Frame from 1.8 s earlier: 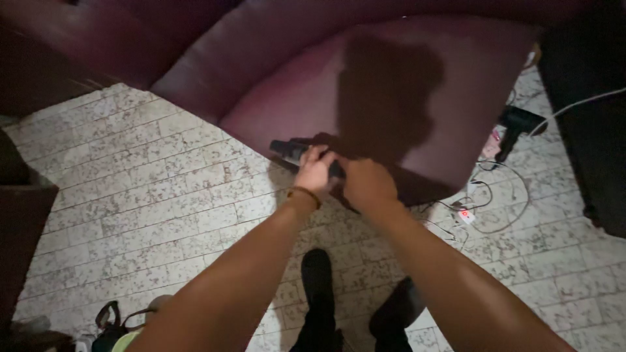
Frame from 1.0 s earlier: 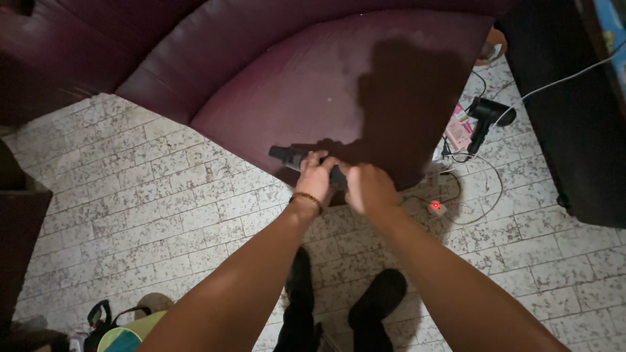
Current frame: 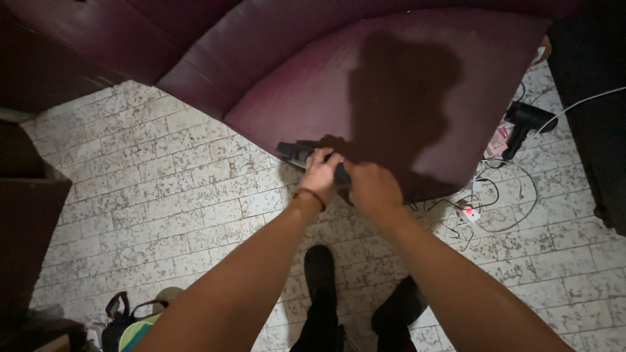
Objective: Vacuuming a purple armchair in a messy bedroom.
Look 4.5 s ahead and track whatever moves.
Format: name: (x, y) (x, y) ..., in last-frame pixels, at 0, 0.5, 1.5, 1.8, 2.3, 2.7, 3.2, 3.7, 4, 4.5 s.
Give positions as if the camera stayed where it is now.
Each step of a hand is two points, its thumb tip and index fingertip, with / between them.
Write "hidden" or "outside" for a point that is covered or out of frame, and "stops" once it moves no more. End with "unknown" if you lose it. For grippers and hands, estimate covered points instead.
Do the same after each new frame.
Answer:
black handheld vacuum: (316, 161) (340, 162) (340, 148) (320, 146) (321, 143) (355, 150) (388, 165) (363, 154) (338, 142) (345, 140)
left hand: (334, 186)/(343, 160) (365, 185)/(370, 164) (365, 182)/(369, 155) (347, 182)/(348, 150) (349, 175)/(350, 147) (382, 188)/(385, 160) (412, 203)/(419, 176) (389, 191)/(393, 160) (364, 179)/(369, 150) (366, 174)/(373, 147)
right hand: (354, 184)/(346, 167) (386, 194)/(376, 174) (382, 183)/(373, 162) (361, 179)/(354, 155) (357, 173)/(354, 154) (398, 188)/(391, 166) (437, 211)/(428, 181) (403, 197)/(399, 167) (376, 181)/(372, 159) (388, 181)/(379, 150)

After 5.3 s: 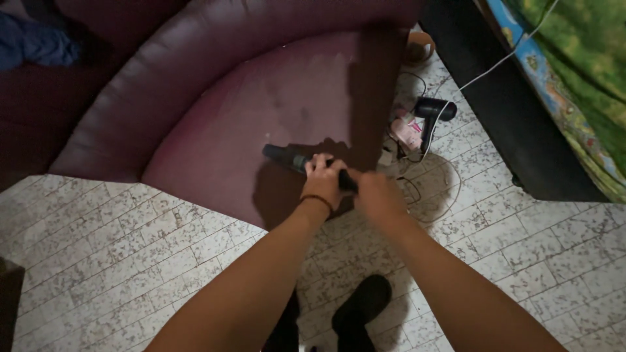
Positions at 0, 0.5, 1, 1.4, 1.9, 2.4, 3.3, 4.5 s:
black handheld vacuum: (312, 167) (293, 156) (287, 152) (308, 151) (343, 160) (338, 168) (334, 172) (312, 138)
left hand: (348, 195)/(345, 169) (320, 186)/(325, 157) (322, 179)/(322, 152) (344, 182)/(342, 152) (377, 189)/(376, 161) (363, 198)/(362, 170) (347, 198)/(353, 172) (289, 174)/(281, 133)
right hand: (359, 196)/(348, 173) (337, 184)/(326, 162) (333, 178)/(321, 152) (352, 180)/(343, 159) (395, 190)/(383, 160) (382, 197)/(369, 174) (368, 198)/(364, 182) (332, 191)/(353, 176)

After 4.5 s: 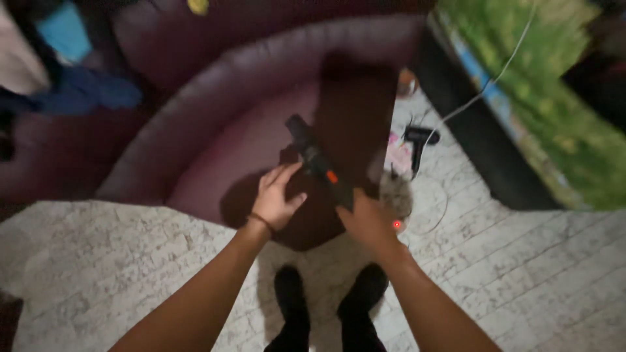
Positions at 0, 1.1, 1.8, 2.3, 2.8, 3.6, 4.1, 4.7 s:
black handheld vacuum: (322, 167) (326, 99) (334, 84) (283, 107) (278, 114) (565, 143) (500, 137) (179, 122)
left hand: (304, 196)/(297, 163) (199, 132)/(168, 72) (157, 137)/(125, 94) (98, 144)/(84, 108) (100, 149)/(93, 114) (447, 131)/(454, 74) (393, 132)/(389, 73) (90, 178)/(74, 147)
right hand: (339, 210)/(355, 197) (358, 187)/(379, 157) (368, 171)/(388, 151) (305, 177)/(328, 168) (300, 190)/(324, 170) (518, 248)/(535, 238) (474, 236)/(493, 220) (221, 187)/(255, 164)

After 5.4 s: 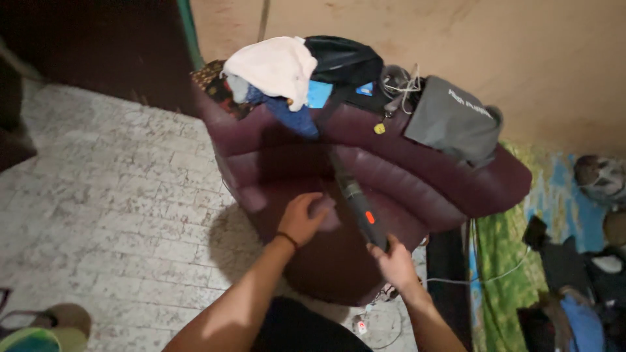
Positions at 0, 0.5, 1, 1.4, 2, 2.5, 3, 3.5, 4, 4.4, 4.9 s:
black handheld vacuum: (361, 207) (375, 212) (385, 221) (398, 224) (401, 253) (393, 256) (395, 254) (401, 250) (409, 251) stops
left hand: (326, 212)/(319, 195) (339, 210)/(337, 193) (346, 215)/(348, 200) (358, 217)/(358, 202) (362, 240)/(360, 226) (357, 246)/(355, 235) (364, 246)/(363, 235) (364, 245)/(364, 234) (364, 247)/(364, 236) (366, 249)/(367, 239) (369, 253)/(370, 242)
right hand: (371, 245)/(382, 239) (369, 250)/(379, 250) (374, 258)/(385, 257) (388, 261)/(400, 256) (388, 278)/(393, 281) (379, 276)/(397, 271) (381, 276)/(397, 267) (388, 267)/(404, 261) (398, 263)/(411, 258) (401, 267)/(411, 262) (403, 267)/(411, 261)

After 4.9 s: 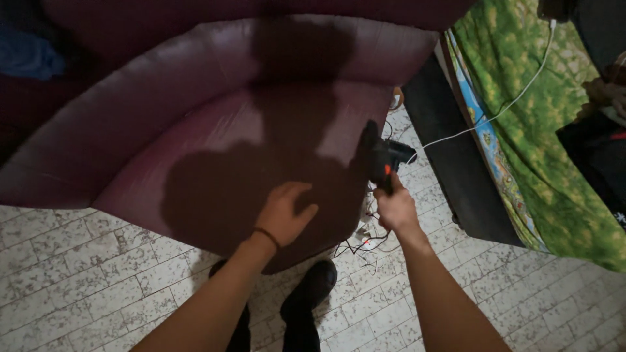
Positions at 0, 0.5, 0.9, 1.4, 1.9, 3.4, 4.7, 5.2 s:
black handheld vacuum: (381, 161) (387, 166) (385, 176) (380, 175) (348, 162) (258, 151) (185, 193) (163, 213)
left hand: (313, 209)/(308, 187) (318, 210)/(312, 188) (318, 210)/(313, 190) (315, 210)/(309, 189) (298, 208)/(292, 187) (242, 195)/(235, 177) (188, 236)/(168, 219) (181, 246)/(161, 231)
right hand: (379, 191)/(387, 170) (383, 193)/(391, 175) (383, 206)/(396, 186) (374, 209)/(392, 186) (344, 202)/(363, 173) (271, 196)/(274, 157) (219, 232)/(204, 197) (204, 248)/(183, 215)

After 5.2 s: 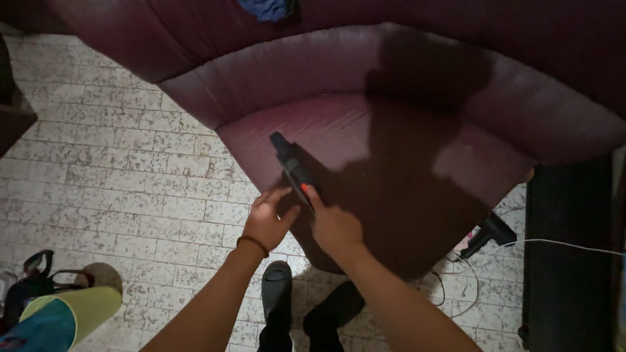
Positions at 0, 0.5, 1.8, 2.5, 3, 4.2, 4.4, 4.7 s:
black handheld vacuum: (297, 176) (281, 174) (312, 202) (321, 200) (332, 197) (338, 200) (340, 197) (339, 204)
left hand: (298, 210)/(288, 190) (284, 210)/(275, 191) (324, 218)/(316, 214) (319, 210)/(332, 217) (330, 211)/(338, 212) (337, 210)/(338, 214) (339, 212)/(342, 212) (332, 209)/(346, 213)
right hand: (313, 221)/(309, 185) (297, 210)/(290, 179) (334, 260)/(347, 232) (343, 262)/(357, 229) (355, 266)/(370, 229) (362, 265)/(371, 232) (361, 263)/(374, 228) (365, 268)/(374, 228)

